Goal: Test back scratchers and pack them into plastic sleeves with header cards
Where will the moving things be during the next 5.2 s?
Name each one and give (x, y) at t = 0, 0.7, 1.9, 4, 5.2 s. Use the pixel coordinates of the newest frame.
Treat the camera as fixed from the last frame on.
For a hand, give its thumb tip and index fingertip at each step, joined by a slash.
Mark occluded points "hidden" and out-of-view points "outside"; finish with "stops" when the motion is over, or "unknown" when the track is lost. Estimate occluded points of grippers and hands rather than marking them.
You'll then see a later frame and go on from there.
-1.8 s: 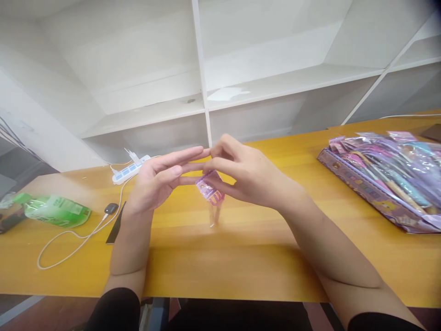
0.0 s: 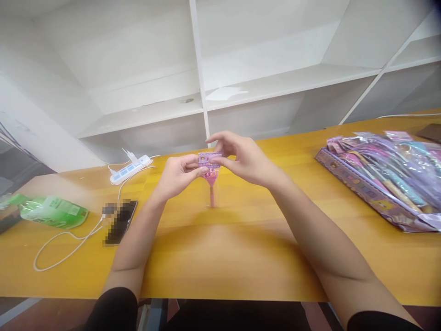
black smartphone: (121, 222) (121, 222) (121, 222) (121, 222) (133, 208)
left hand: (209, 169)/(210, 163) (213, 173)/(215, 170) (209, 164)/(209, 159) (197, 206)/(203, 205) (147, 210)/(129, 207)
right hand: (209, 158)/(207, 147) (206, 163)/(207, 161) (229, 158)/(221, 152) (402, 168)/(390, 166) (239, 205)/(236, 209)

